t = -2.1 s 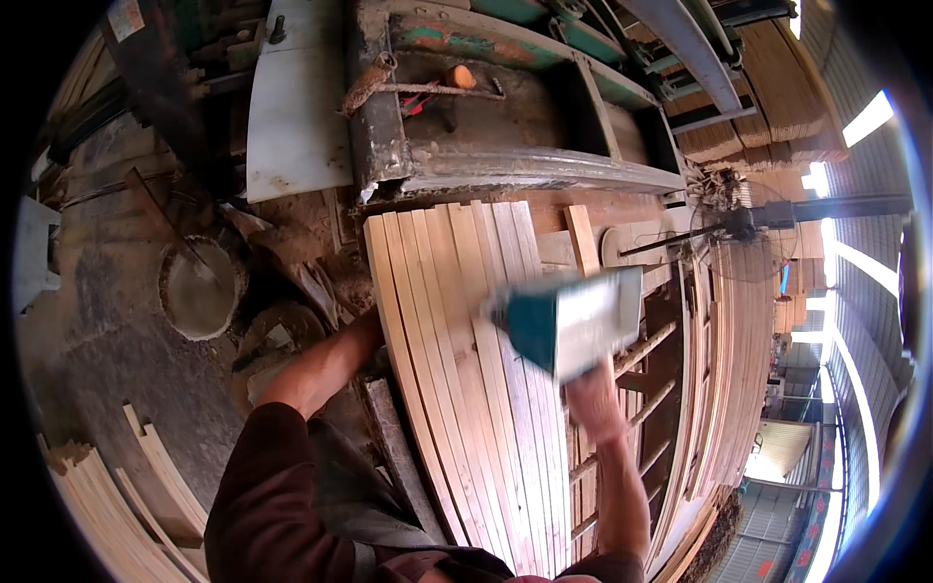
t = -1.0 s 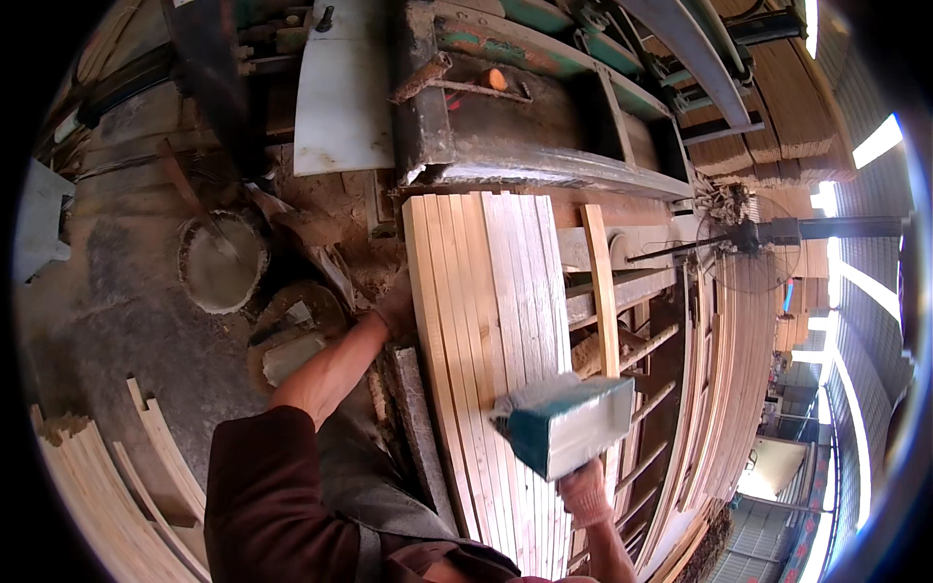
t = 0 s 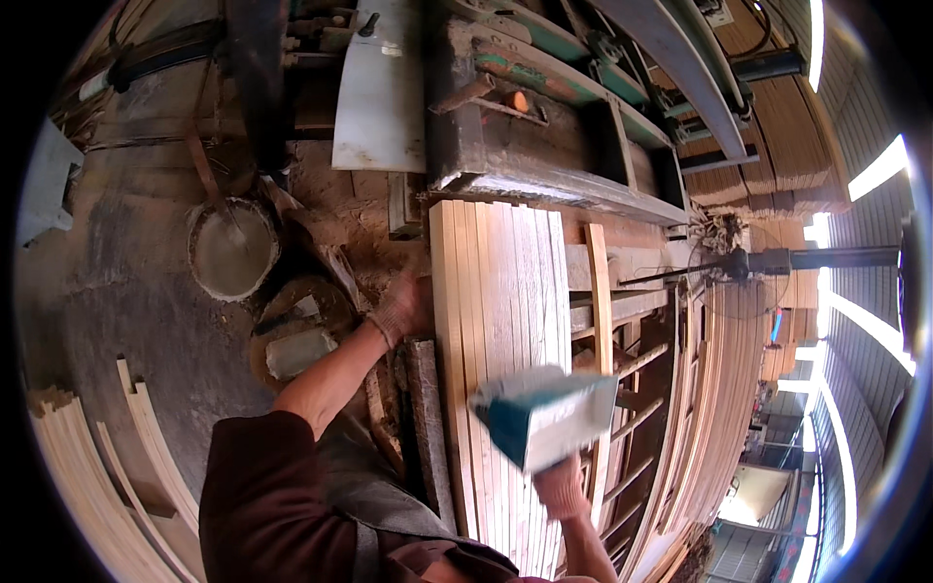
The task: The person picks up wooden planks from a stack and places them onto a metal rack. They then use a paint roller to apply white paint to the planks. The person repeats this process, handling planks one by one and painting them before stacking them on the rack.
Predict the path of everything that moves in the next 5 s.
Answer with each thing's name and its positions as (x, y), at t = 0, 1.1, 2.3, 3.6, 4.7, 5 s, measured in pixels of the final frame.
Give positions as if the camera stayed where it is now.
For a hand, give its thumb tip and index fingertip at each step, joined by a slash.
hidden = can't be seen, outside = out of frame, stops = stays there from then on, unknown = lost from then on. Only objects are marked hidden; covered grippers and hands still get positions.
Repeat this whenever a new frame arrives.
teal paint roller with hopper box: (547, 417) (520, 385) outside (572, 538) outside outside
left hand: (432, 266)/(462, 271) (412, 250)/(457, 257) (432, 445)/(419, 426) (420, 569)/(418, 556) outside outside
right hand: (535, 449)/(544, 435) (514, 414)/(519, 400) outside (562, 555)/(568, 543) outside outside

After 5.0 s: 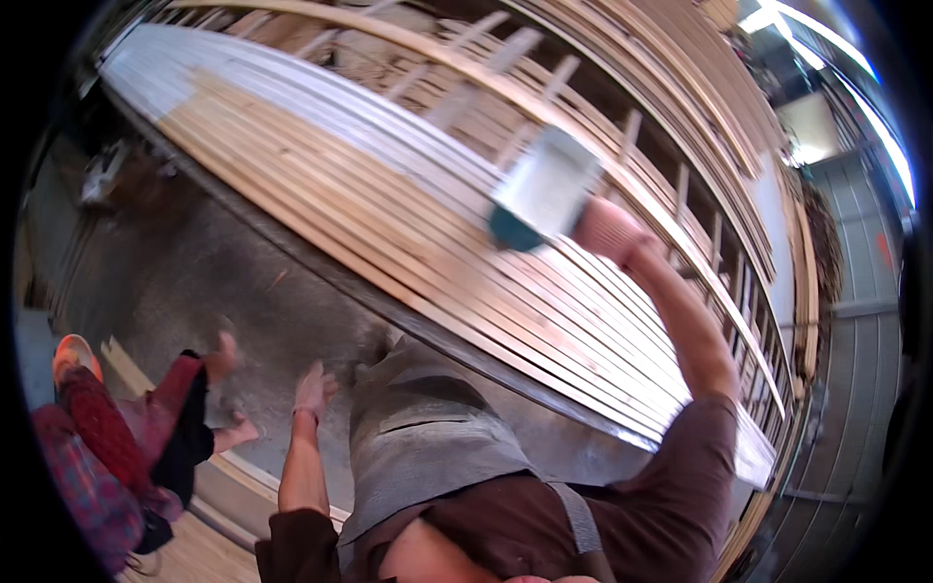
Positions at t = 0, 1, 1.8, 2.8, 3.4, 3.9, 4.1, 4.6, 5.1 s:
teal paint roller with hopper box: (544, 191) (717, 357) (755, 415) (769, 434) (766, 450) (769, 477) (769, 472) (773, 445) (763, 457)
left hand: (317, 368)/(329, 376) (555, 509)/(556, 515) (642, 508)/(641, 510) (696, 506)/(686, 505) (769, 478)/(765, 472) (778, 451)/(770, 451) (774, 455)/(768, 451) (773, 474)/(771, 469) (719, 508)/(714, 507)
right hand: (555, 218)/(556, 216) (718, 372)/(716, 364) (755, 425)/(753, 420) (768, 441)/(767, 437) (767, 458)/(766, 454) (773, 478)/(770, 475) (771, 473)/(768, 469) (772, 450)/(770, 447) (767, 453)/(767, 447)

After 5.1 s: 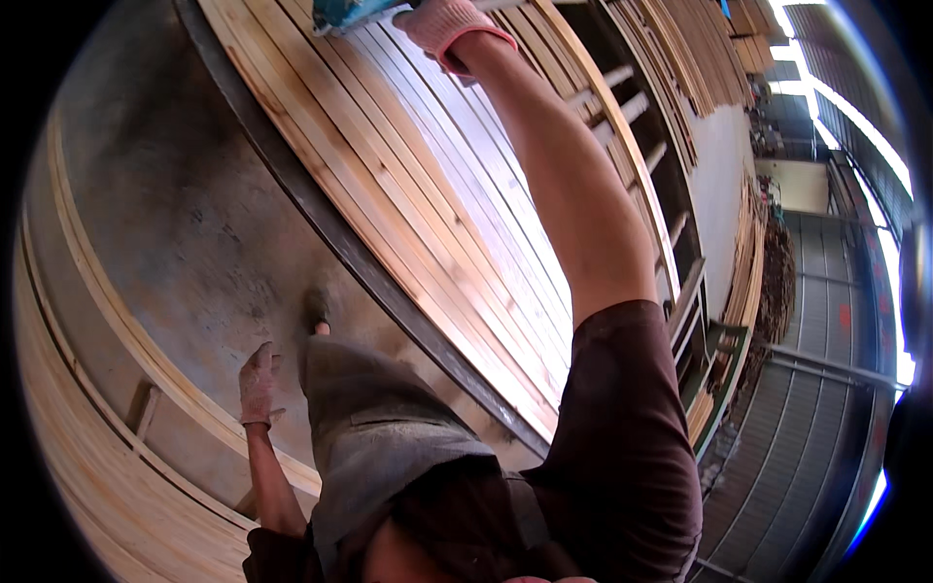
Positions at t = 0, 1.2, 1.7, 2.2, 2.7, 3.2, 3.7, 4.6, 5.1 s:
teal paint roller with hopper box: (354, 12) (630, 393) (628, 359) (640, 408) (634, 398) (605, 425) (522, 355) (629, 425) (626, 439)
left hand: (267, 348)/(273, 343) (379, 426)/(372, 429) (421, 450)/(413, 438) (410, 471)/(409, 471) (409, 434)/(408, 431) (395, 453)/(396, 452) (374, 437)/(374, 431) (394, 470)/(390, 468) (389, 478)/(388, 475)
right hand: (404, 23)/(416, 22) (630, 417)/(631, 407) (628, 380)/(627, 371) (634, 420)/(633, 412) (631, 420)/(632, 412) (606, 448)/(608, 442) (547, 377)/(553, 376) (627, 443)/(627, 437) (620, 457)/(619, 448)

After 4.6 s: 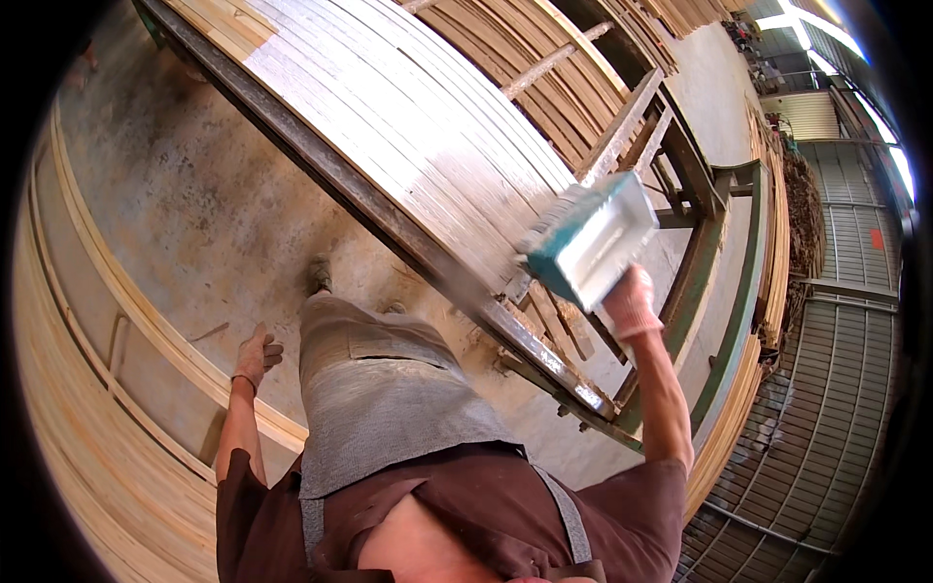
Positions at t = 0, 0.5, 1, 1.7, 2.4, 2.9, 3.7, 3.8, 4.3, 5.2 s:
teal paint roller with hopper box: (590, 242) (594, 267) (461, 102) (356, 74) hidden outside outside outside hidden hidden
left hand: (262, 324)/(275, 338) (261, 339)/(277, 352) (262, 303)/(270, 305) (183, 223)/(197, 236) (121, 100)/(132, 110) unknown
right hand: (596, 274)/(595, 267) (592, 301)/(588, 288) (477, 147)/(486, 146) (365, 103)/(370, 97) unknown

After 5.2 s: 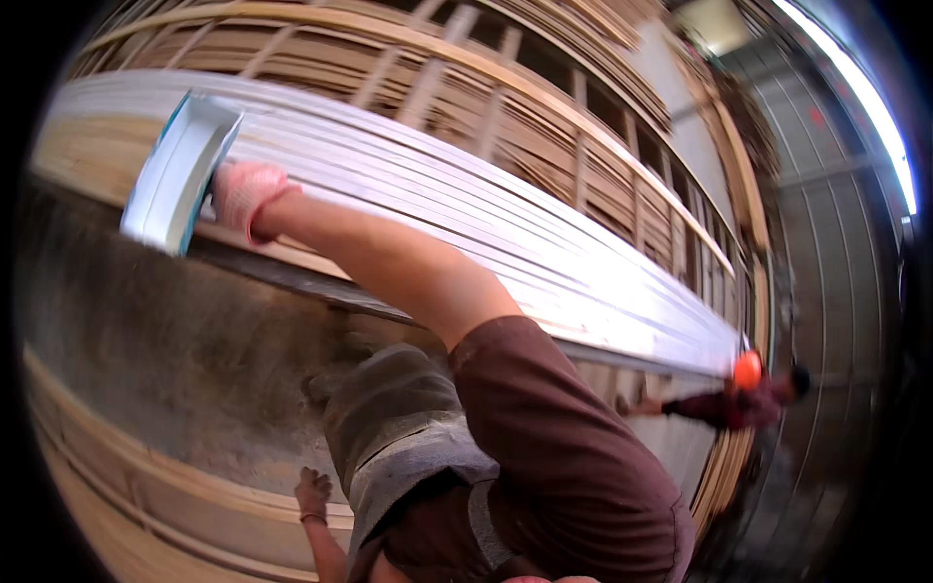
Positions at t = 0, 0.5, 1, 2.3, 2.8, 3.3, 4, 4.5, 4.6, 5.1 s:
teal paint roller with hopper box: (182, 173) (544, 304) (671, 348) (217, 97) (88, 89) hidden hidden hidden hidden (181, 187)
left hand: (308, 469)/(314, 476) (283, 410)/(296, 413) (391, 422)/(391, 427) (177, 423)/(191, 425) (105, 368)/(119, 370) (50, 300)/(59, 306) (39, 316)/(41, 321) unknown
right hand: (230, 222)/(230, 211) (567, 336)/(570, 333) (681, 378)/(679, 370) (238, 110)/(232, 104) (90, 98)/(99, 88) unknown

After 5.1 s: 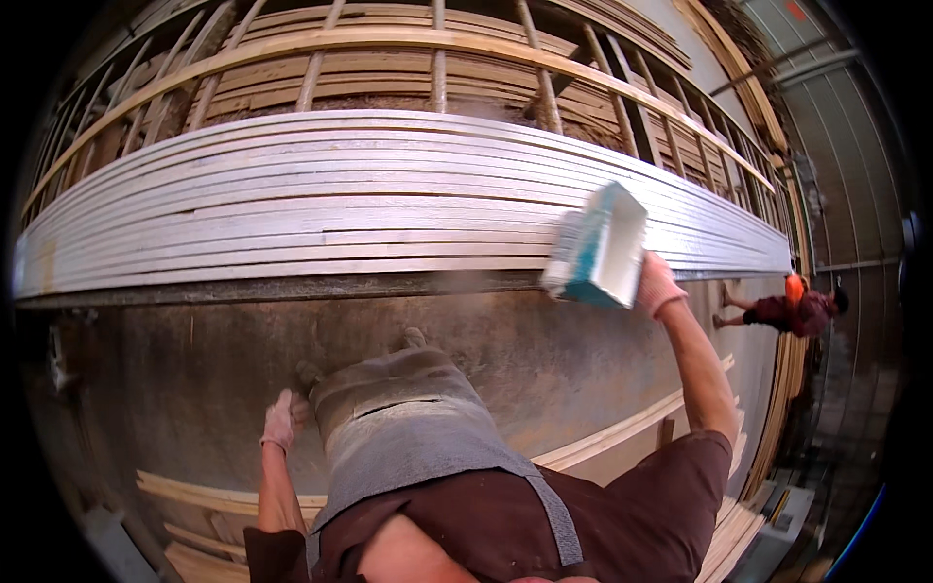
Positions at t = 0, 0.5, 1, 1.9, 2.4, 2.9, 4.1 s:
teal paint roller with hopper box: (598, 248) (633, 221) (441, 105) (123, 144) (64, 182) hidden (92, 208)
left hand: (287, 391)/(301, 399) (297, 423)/(311, 428) (252, 455)/(262, 464) (226, 443)/(249, 443) (166, 448)/(174, 447) (138, 442)/(148, 440) (108, 393)/(119, 397)
right hand: (626, 272)/(630, 265) (633, 250)/(628, 239) (459, 144)/(452, 142) (129, 155)/(144, 141) (70, 187)/(77, 173) (42, 213)/(46, 205) (93, 223)/(97, 215)

